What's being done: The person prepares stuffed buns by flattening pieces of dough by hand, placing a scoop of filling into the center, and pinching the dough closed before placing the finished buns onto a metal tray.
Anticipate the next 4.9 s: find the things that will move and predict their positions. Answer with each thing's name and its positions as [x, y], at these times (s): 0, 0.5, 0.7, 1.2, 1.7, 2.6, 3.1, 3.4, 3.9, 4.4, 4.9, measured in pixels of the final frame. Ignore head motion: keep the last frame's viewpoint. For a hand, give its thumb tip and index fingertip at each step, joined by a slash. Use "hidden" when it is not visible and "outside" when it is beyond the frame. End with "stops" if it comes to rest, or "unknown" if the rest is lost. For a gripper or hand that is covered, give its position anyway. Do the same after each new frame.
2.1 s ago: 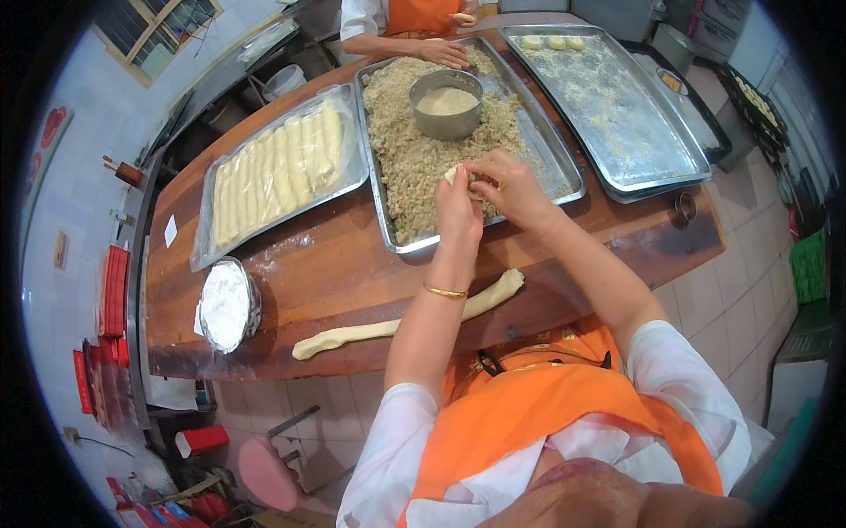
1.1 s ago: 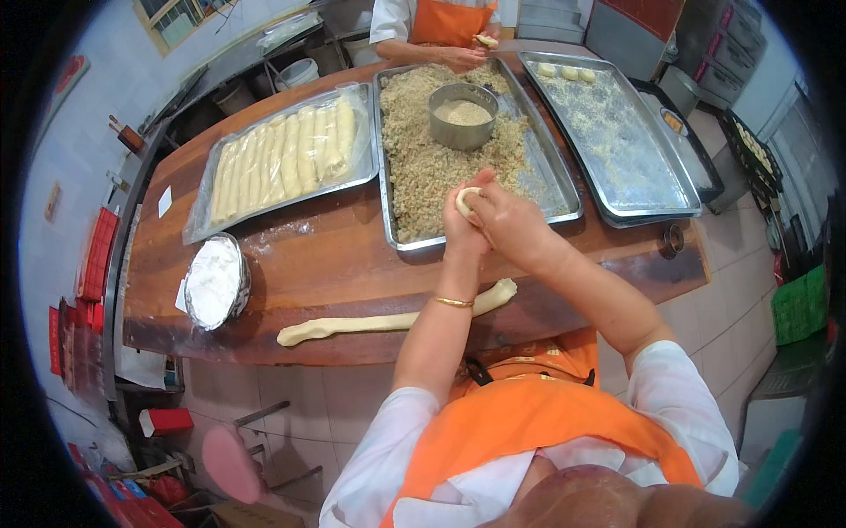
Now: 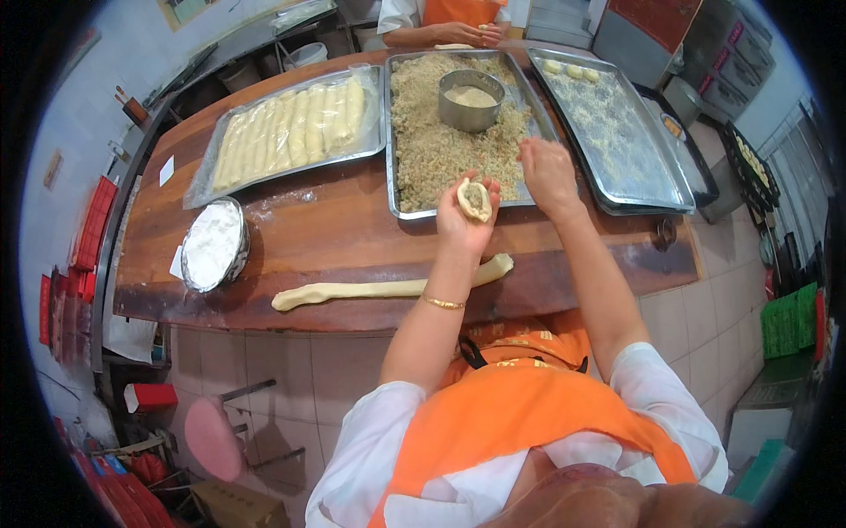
stuffed dough bun: [475, 199] [482, 206] [488, 203] [474, 210] [473, 148] [490, 205] [504, 204] [515, 204] [543, 235] [542, 240] [549, 257]
left hand: [450, 177]/[473, 172] [463, 179]/[476, 183] [464, 180]/[485, 178] [460, 187]/[471, 191] [458, 139]/[471, 140] [470, 178]/[491, 179] [497, 198]/[526, 189] [510, 212]/[534, 210] [516, 214]/[545, 217] [501, 221]/[543, 222] [530, 243]/[548, 237]
right hand: [508, 164]/[516, 132] [476, 212]/[473, 173] [493, 202]/[484, 167] [497, 178]/[504, 141] [522, 142]/[516, 126] [491, 224]/[476, 184] [507, 209]/[503, 177] [511, 221]/[513, 173] [536, 230]/[515, 207] [553, 230]/[513, 205] [565, 237]/[508, 230]

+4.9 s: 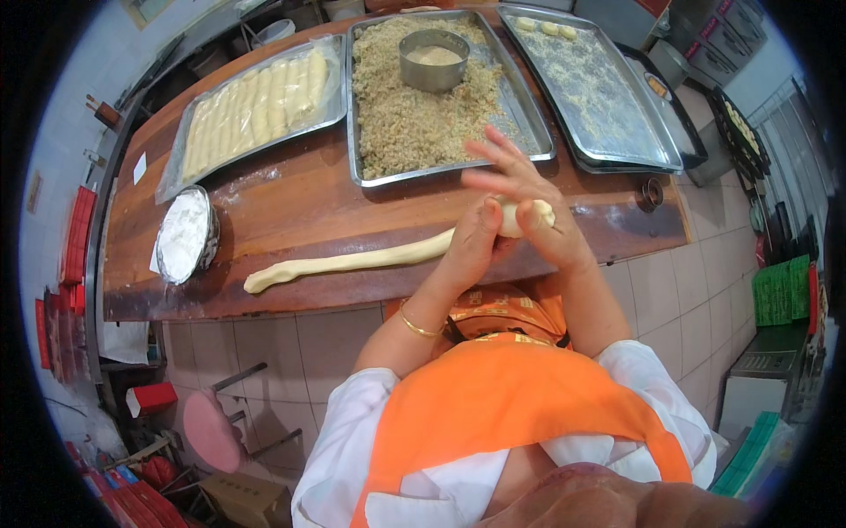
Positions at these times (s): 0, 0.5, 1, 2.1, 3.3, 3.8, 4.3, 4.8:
stuffed dough bun: [518, 218] [536, 218] [539, 215] [500, 203] [506, 221] [517, 230] [513, 231] [508, 228]
small dough scrap: hidden hidden hidden hidden hidden [562, 206] [543, 224] [543, 224]
left hand: [496, 203]/[520, 196] [534, 223]/[531, 187] [522, 216]/[534, 184] [489, 192]/[506, 191] [505, 195]/[525, 199] [529, 243]/[525, 219] [520, 234]/[521, 220] [516, 176]/[522, 183]
right hand: [530, 195]/[469, 190] [555, 191]/[492, 210] [572, 179]/[512, 209] [519, 197]/[525, 188] [527, 223]/[530, 213] [551, 216]/[550, 206] [557, 240]/[558, 223] [569, 249]/[571, 238]

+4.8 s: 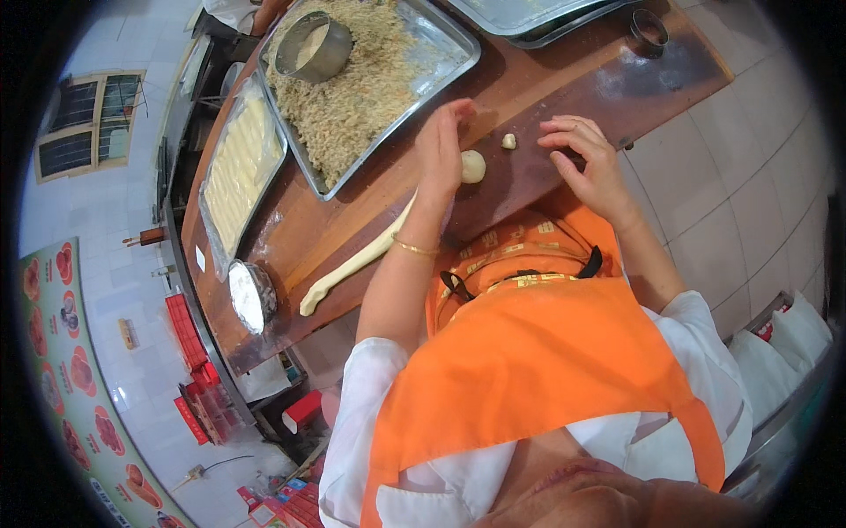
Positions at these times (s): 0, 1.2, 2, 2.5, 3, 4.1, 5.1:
left hand: [446, 108]/[469, 104] [502, 173]/[478, 128] [477, 210]/[462, 183] [430, 239]/[427, 228] [429, 239]/[426, 227] stops
right hand: [557, 155]/[552, 142] [571, 149]/[565, 143] outside outside outside outside outside

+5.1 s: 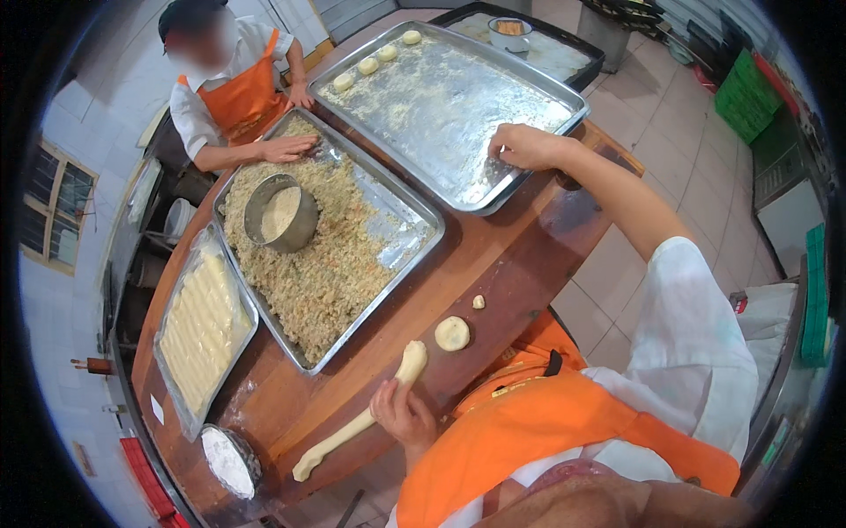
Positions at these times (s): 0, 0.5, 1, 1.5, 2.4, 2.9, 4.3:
stuffed dough bun: [452, 334] [452, 334] [452, 334] [450, 346] [449, 288] [472, 167] [469, 179]
left hand: [409, 395]/[408, 385] [410, 391]/[403, 383] [410, 392]/[408, 385] [414, 392]/[409, 385] [412, 391]/[409, 385] [408, 392]/[408, 386] [417, 375]/[395, 359]
right hand: [505, 150]/[490, 150] [496, 156]/[487, 153] [481, 290]/[472, 279] [464, 352]/[442, 334] [459, 296]/[442, 269] [474, 177]/[460, 153] [424, 364]/[410, 352]

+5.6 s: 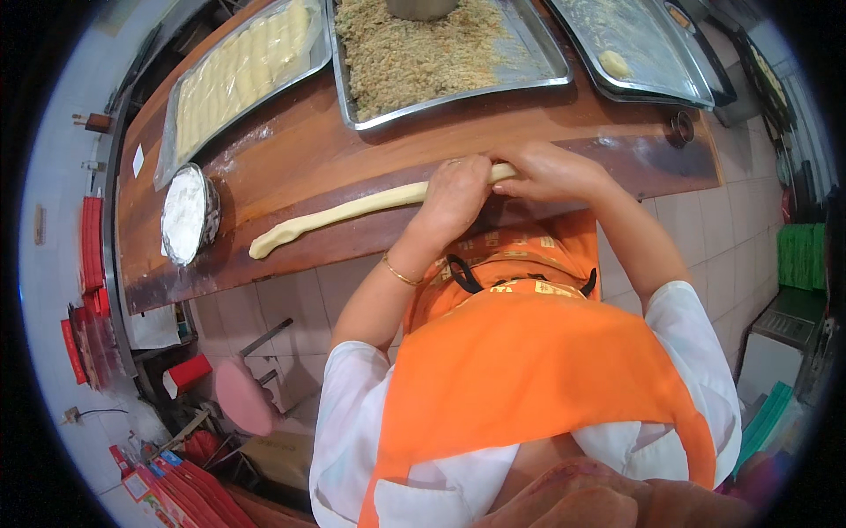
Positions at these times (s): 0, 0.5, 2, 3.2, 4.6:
long dough rope: [377, 201] [375, 201] [361, 208] stops
flat dough wrapper: hidden hidden [532, 182] [532, 188] [488, 192]
left hand: [488, 181]/[486, 172] [488, 174]/[486, 169] [519, 173]/[518, 164] [573, 150]/[580, 107] [472, 181]/[469, 179]
right hand: [503, 188]/[497, 168] [508, 180]/[508, 174] [566, 165]/[562, 154] [624, 172]/[621, 156] [468, 83]/[454, 41]

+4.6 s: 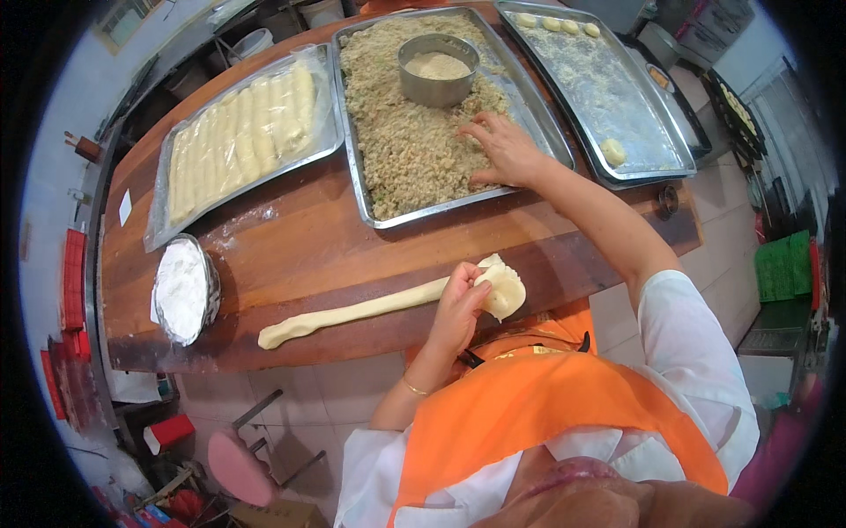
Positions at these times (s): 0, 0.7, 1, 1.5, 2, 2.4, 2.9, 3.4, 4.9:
flat dough wrapper: [502, 290] [502, 289] [506, 291] [504, 293] [483, 249] [477, 179] [475, 153] [472, 129] [471, 154]
lump of filling: hidden [505, 137] [502, 122] [513, 119] [523, 110] [513, 118] [500, 128] [486, 140] [476, 151]
left hand: [488, 280]/[484, 277] [491, 284]/[493, 267] [499, 284]/[502, 261] [493, 281]/[503, 263] [476, 236]/[482, 224] [473, 161]/[479, 155] [465, 118]/[478, 115] [471, 127]/[476, 122] [440, 123]/[458, 131]
right hand: [476, 173]/[464, 129] [491, 113]/[490, 120] [494, 100]/[491, 117] [507, 90]/[506, 117] [526, 85]/[505, 98] [520, 87]/[513, 110] [486, 138]/[481, 112] [486, 144]/[487, 131] [470, 156]/[457, 128]

